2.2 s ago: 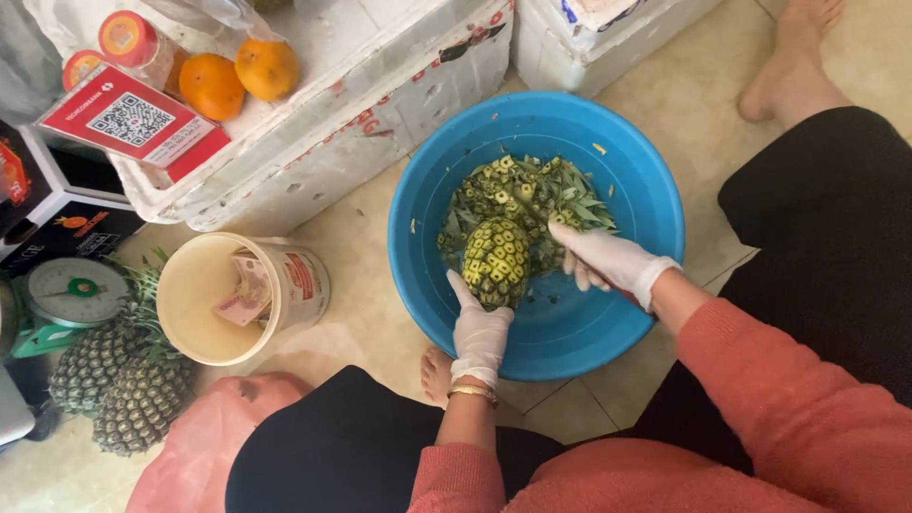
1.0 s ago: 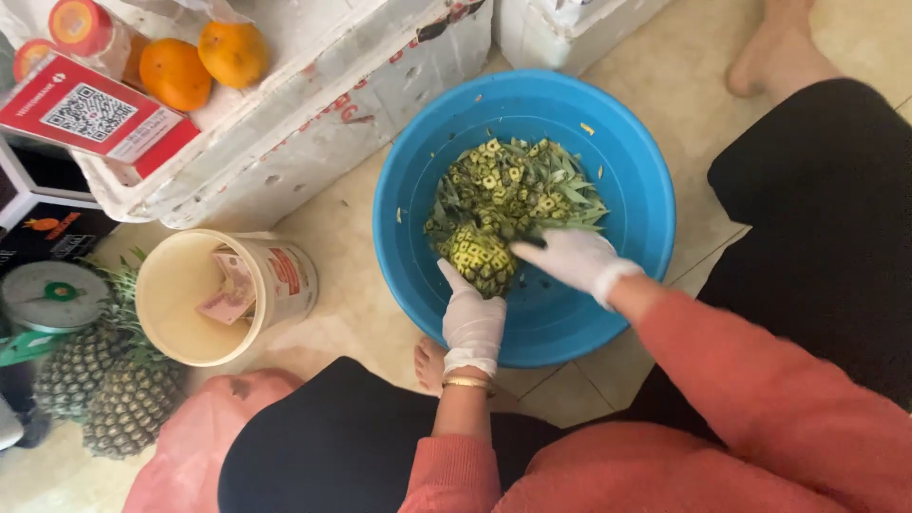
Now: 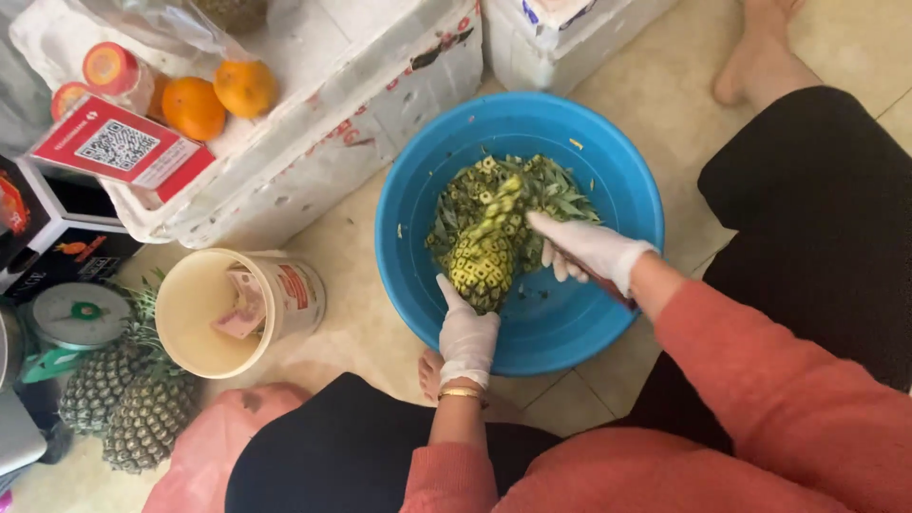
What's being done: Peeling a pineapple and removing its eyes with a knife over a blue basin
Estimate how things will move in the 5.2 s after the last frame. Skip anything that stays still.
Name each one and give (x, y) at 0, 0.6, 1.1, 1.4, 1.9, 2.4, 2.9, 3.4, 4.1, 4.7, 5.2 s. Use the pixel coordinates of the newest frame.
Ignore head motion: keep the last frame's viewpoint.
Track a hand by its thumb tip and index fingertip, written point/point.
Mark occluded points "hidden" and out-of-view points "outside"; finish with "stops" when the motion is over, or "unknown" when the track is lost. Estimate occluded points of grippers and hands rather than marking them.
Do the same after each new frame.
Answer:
partly peeled pineapple: (482, 265) (486, 253) (486, 261) (489, 262) (491, 268) (497, 261) (492, 253) (495, 262) (502, 256) stops
dark-bladed knife: (556, 239) (567, 295) (532, 263) (542, 256) (534, 239) (556, 248) (563, 270) (551, 249) (577, 291) (574, 275) (567, 251)
left hand: (484, 312)/(437, 276) (493, 306)/(443, 271) (497, 310)/(443, 274) (498, 314)/(445, 277) (498, 316)/(448, 278) (505, 305)/(439, 277) (500, 285)/(469, 282) (513, 295)/(464, 297) (520, 298)/(468, 295) (521, 293)/(472, 291) (521, 294)/(472, 289)
right hand: (529, 219)/(548, 269) (550, 299)/(586, 297) (516, 270)/(550, 264) (519, 262)/(554, 256) (515, 239)/(556, 252) (538, 230)/(556, 283) (548, 270)/(583, 272) (531, 255)/(571, 252) (558, 295)/(598, 290) (557, 283)/(595, 278) (546, 260)/(585, 254)

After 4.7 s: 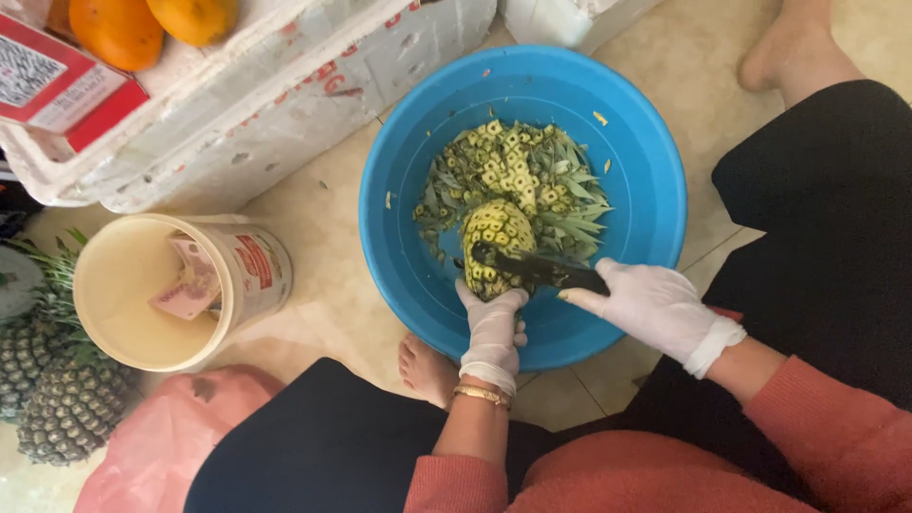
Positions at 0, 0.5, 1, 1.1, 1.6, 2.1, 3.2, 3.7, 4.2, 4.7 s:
dark-bladed knife: (581, 279) (577, 252) (568, 234) (558, 221) (566, 215) (586, 278) (574, 239) (573, 280) (562, 270) (574, 273)
left hand: (520, 294)/(462, 283) (519, 295)/(463, 280) (519, 298)/(464, 276) (520, 298)/(463, 278) (514, 298)/(467, 278) (510, 290)/(470, 279) (512, 287)/(465, 271) (503, 293)/(437, 261) (503, 287)/(441, 258) (500, 287)/(445, 265)
right hand: (565, 290)/(602, 282) (555, 262)/(593, 254) (545, 237)/(586, 249) (538, 227)/(578, 249) (552, 202)/(575, 257) (575, 292)/(611, 279) (577, 225)/(596, 270) (558, 290)/(591, 280) (546, 279)/(583, 266) (559, 279)/(591, 284)

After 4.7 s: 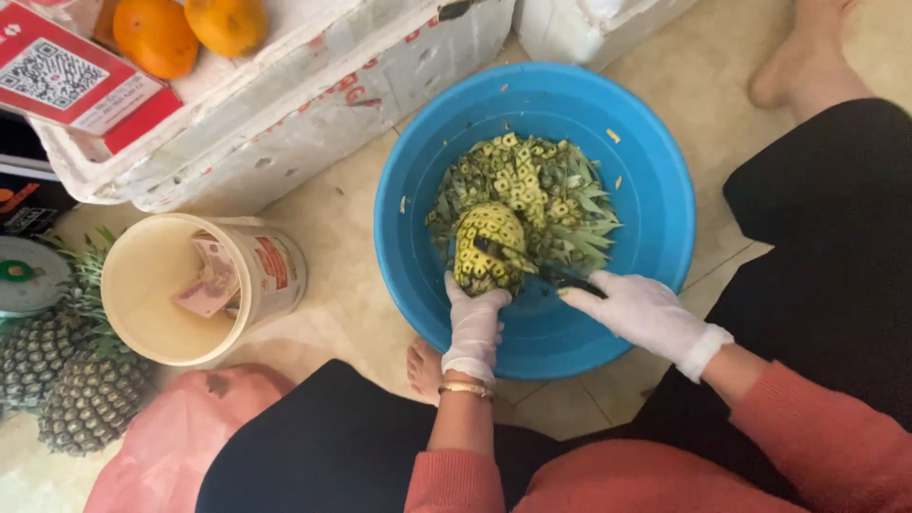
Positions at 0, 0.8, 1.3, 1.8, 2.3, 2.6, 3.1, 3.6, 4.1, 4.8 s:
dark-bladed knife: (574, 282) (568, 287) (561, 234) (565, 298) (559, 272) (572, 221) (557, 285) (541, 251) (572, 286) (564, 257)
right hand: (560, 288)/(591, 293) (555, 296)/(591, 293) (550, 227)/(569, 271) (547, 306)/(585, 303) (537, 277)/(575, 273) (556, 218)/(569, 266) (542, 294)/(579, 290) (524, 262)/(565, 262) (558, 298)/(596, 295) (548, 254)/(581, 294)

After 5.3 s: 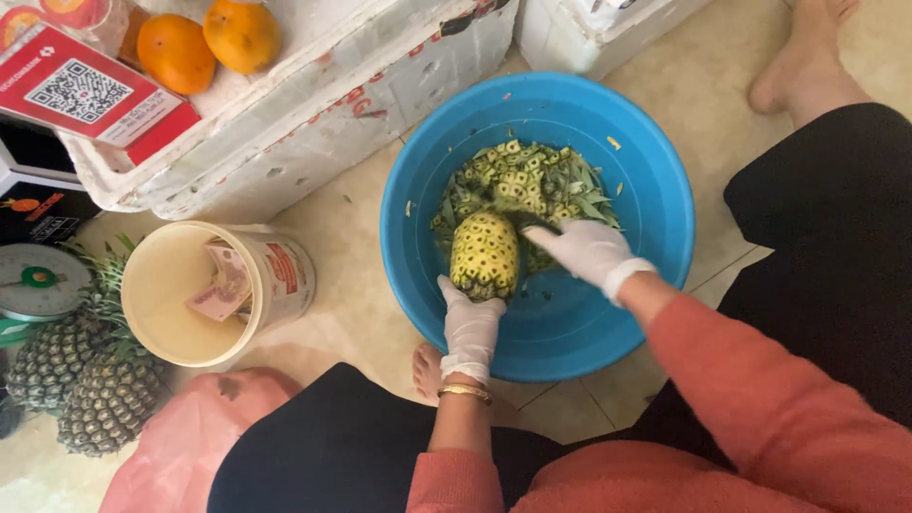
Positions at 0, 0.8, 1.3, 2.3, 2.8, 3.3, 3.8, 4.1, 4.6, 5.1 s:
partly peeled pineapple: (484, 256) (464, 259) (455, 249) (492, 253) (492, 255) (478, 252) (479, 254) (491, 256) stops
dark-bladed knife: (542, 227) (595, 336) (579, 321) (584, 260) (590, 210) (590, 315) (587, 309) (564, 229) (569, 230) (568, 257)
left hand: (494, 305)/(438, 281) (472, 330)/(456, 307) (481, 326)/(450, 296) (507, 312)/(464, 288) (501, 316)/(480, 293) (478, 296)/(488, 304) (488, 301)/(491, 310) (495, 310)/(497, 318) (500, 318)/(501, 322) (498, 319)/(496, 322)
right hand: (526, 233)/(558, 247) (579, 356)/(615, 329) (562, 341)/(610, 329) (574, 268)/(611, 279) (582, 207)/(590, 242) (578, 333)/(616, 320) (567, 319)/(607, 307) (554, 227)/(570, 270) (566, 233)/(590, 256) (553, 267)/(584, 266)

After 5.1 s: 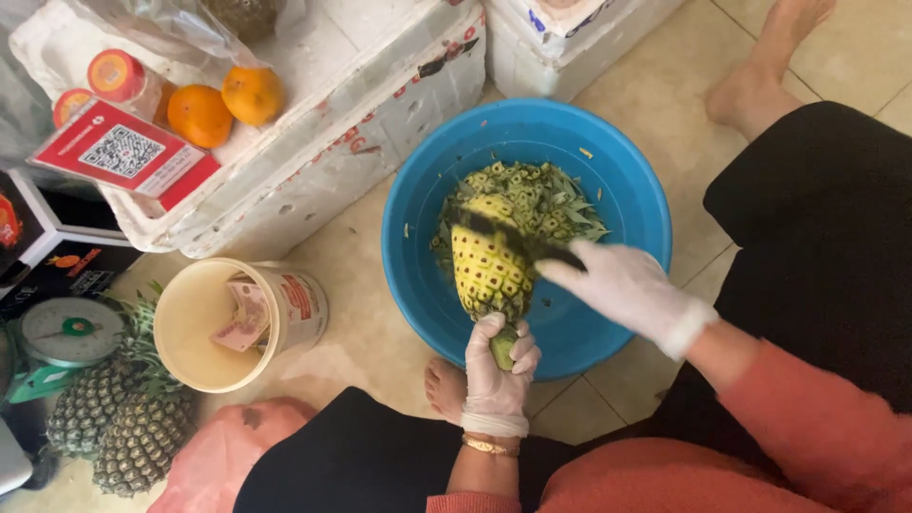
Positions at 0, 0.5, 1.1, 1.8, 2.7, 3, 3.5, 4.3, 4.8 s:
partly peeled pineapple: (492, 261) (494, 261) (480, 264) (483, 272) (498, 273) (489, 270) (474, 268) (493, 272) (486, 272)
dark-bladed knife: (556, 255) (565, 228) (562, 306) (528, 254) (541, 231) (571, 269) (544, 282) (580, 267) (546, 277)
right hand: (541, 263)/(573, 264) (550, 215)/(564, 266) (554, 318)/(591, 317) (518, 258)/(552, 266) (528, 228)/(559, 251) (566, 269)/(584, 315) (538, 300)/(566, 289) (568, 257)/(588, 304) (536, 285)/(569, 277)

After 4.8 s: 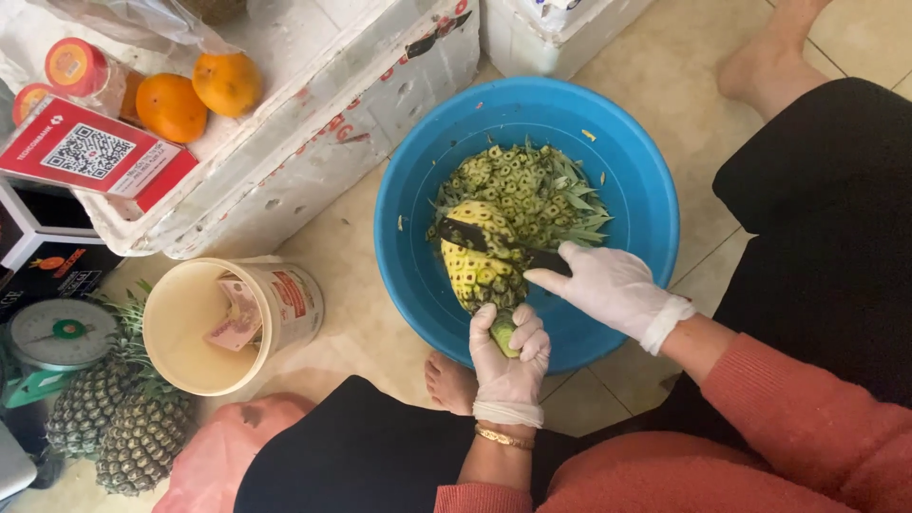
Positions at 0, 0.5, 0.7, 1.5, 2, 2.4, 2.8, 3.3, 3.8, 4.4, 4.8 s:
partly peeled pineapple: (483, 256) (497, 257) (491, 255) (480, 252) (497, 257) (490, 258) (496, 259) (511, 260) (507, 271) (511, 282) (506, 285)
dark-bladed knife: (544, 261) (555, 213) (579, 257) (580, 286) (593, 255) (572, 274) (584, 269) (612, 253) (567, 221) (618, 216) (619, 266)
left hand: (491, 306)/(504, 315) (499, 318)/(518, 329) (487, 314)/(508, 322) (483, 314)/(503, 323) (494, 319)/(513, 329) (490, 318)/(510, 327) (495, 319)/(515, 330) (500, 327)/(521, 343) (498, 340)/(518, 356) (495, 358)/(522, 372) (490, 362)/(517, 381)
right hand: (534, 270)/(569, 259) (556, 203)/(570, 256) (576, 245)/(590, 296) (568, 303)/(606, 299) (589, 259)/(599, 302) (565, 295)/(607, 289) (573, 286)/(612, 284) (609, 266)/(632, 287) (557, 218)/(575, 255) (616, 211)/(620, 265) (622, 281)/(638, 289)

